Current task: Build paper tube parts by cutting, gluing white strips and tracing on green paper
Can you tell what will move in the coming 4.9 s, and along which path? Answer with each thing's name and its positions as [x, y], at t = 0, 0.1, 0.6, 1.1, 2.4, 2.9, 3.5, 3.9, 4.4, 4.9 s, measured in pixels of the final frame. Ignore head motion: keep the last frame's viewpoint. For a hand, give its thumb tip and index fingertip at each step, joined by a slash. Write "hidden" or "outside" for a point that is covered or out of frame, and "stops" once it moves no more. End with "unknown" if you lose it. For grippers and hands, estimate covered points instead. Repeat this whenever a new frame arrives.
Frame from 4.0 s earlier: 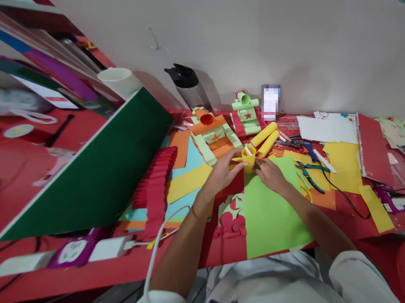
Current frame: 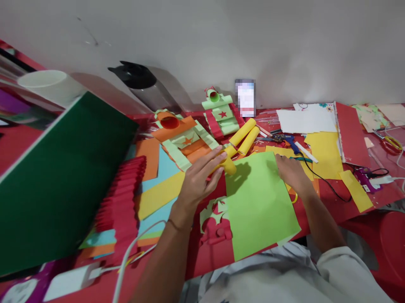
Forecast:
light green pen: hidden hidden hidden hidden [293, 153] [256, 161] [247, 160] [246, 161] stops
right hand: [284, 166]/[277, 159] [283, 165]/[279, 157] [286, 150]/[286, 150] [285, 151]/[285, 152] [294, 157]/[287, 146] [260, 160]/[256, 155] [241, 164]/[239, 163] [240, 167]/[238, 165] [241, 168]/[238, 167] [243, 171]/[240, 169]

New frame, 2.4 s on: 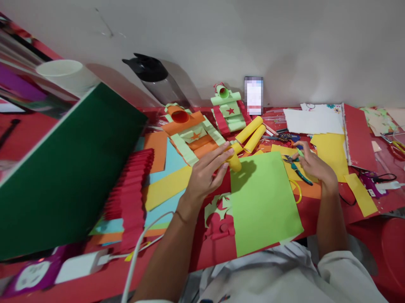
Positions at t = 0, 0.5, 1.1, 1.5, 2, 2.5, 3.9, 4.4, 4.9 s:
yellow paper tube: [234, 161] [234, 162] [232, 162] [233, 161] [233, 161] [233, 161] [232, 161] [231, 159] [203, 152]
light green pen: [300, 153] [265, 159] [254, 158] [253, 159] [253, 160] [253, 162] [250, 166] [259, 152] [258, 155]
left hand: [225, 164]/[235, 150] [226, 165]/[236, 152] [225, 165]/[235, 153] [225, 165]/[234, 152] [224, 165]/[234, 152] [224, 166]/[233, 152] [225, 165]/[234, 152] [232, 166]/[233, 153] [197, 152]/[185, 140]
right hand: [299, 158]/[293, 146] [266, 159]/[262, 154] [246, 162]/[244, 161] [245, 164]/[243, 162] [246, 166]/[243, 164] [248, 168]/[245, 167] [244, 172]/[239, 171] [251, 156]/[254, 157] [250, 158]/[253, 159]

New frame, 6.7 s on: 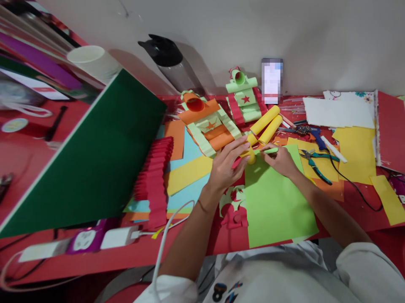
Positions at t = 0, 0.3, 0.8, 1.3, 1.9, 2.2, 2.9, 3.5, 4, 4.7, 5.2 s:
yellow paper tube: [249, 156] [250, 155] [248, 154] [236, 176] [223, 199] [226, 193] stops
light green pen: [268, 151] [267, 151] [269, 152] [269, 154] [268, 156] [268, 156] [262, 164] [262, 164] [263, 161] [266, 158] [303, 132]
right hand: [262, 154]/[260, 154] [261, 155]/[259, 153] [263, 156]/[262, 155] [262, 158]/[262, 158] [259, 160]/[260, 162] [259, 160]/[259, 162] [255, 166]/[251, 164] [254, 166]/[249, 163] [256, 163]/[250, 159] [259, 159]/[256, 158] [296, 139]/[288, 138]

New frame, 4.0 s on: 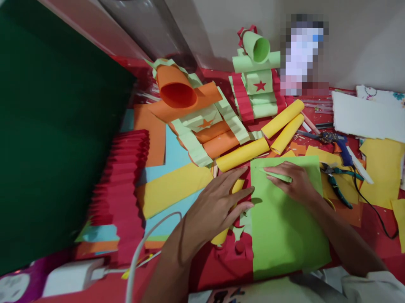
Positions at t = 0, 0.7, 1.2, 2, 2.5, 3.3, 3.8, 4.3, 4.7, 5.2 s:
light green pen: [277, 176] [282, 172] [342, 151] [356, 163] [338, 160] [357, 186] [348, 186] [344, 188] [365, 132] hidden
left hand: [250, 204]/[253, 190] [249, 202]/[252, 190] [242, 184]/[247, 176] [283, 177]/[279, 169] [285, 176]/[281, 166] [321, 172]/[309, 162] [326, 180]/[311, 167] [331, 187]/[312, 175] [296, 167]/[298, 151] [288, 163]/[287, 155]
right hand: [268, 177]/[261, 171] [273, 173]/[268, 170] [327, 158]/[315, 153] [351, 169]/[341, 160] [342, 166]/[330, 163] [361, 187]/[330, 172] [335, 182]/[329, 175] [327, 180]/[320, 174] [354, 130]/[342, 130] [305, 119]/[303, 120]

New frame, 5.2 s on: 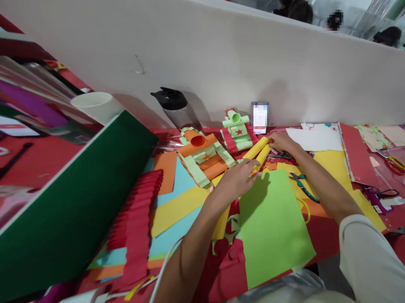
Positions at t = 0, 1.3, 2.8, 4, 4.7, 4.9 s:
white pen: hidden [277, 170] [262, 177] [262, 182] [259, 187] [258, 186]
left hand: [259, 172]/[260, 168] [265, 174]/[266, 171] [254, 219]/[259, 207] [257, 217]/[252, 203] [253, 216]/[255, 199] [255, 217]/[257, 197]
right hand: [272, 146]/[272, 147] [273, 170]/[273, 169] [255, 178]/[258, 180] [253, 184]/[257, 186] [250, 189]/[253, 190] [249, 189]/[251, 190]

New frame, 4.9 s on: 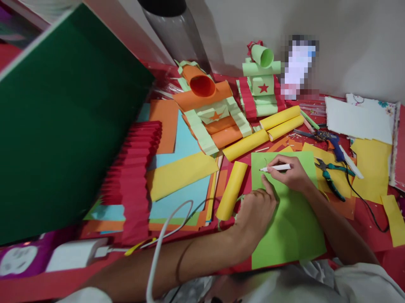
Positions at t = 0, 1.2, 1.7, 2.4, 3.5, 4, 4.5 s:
white pen: [277, 167] [273, 163] [276, 161] [279, 160] [277, 160] [275, 161] [300, 156]
right hand: [266, 169]/[268, 171] [264, 166]/[260, 162] [265, 163]/[262, 160] [269, 159]/[269, 159] [268, 160]/[269, 160] [264, 164]/[263, 161] [290, 156]/[292, 155]

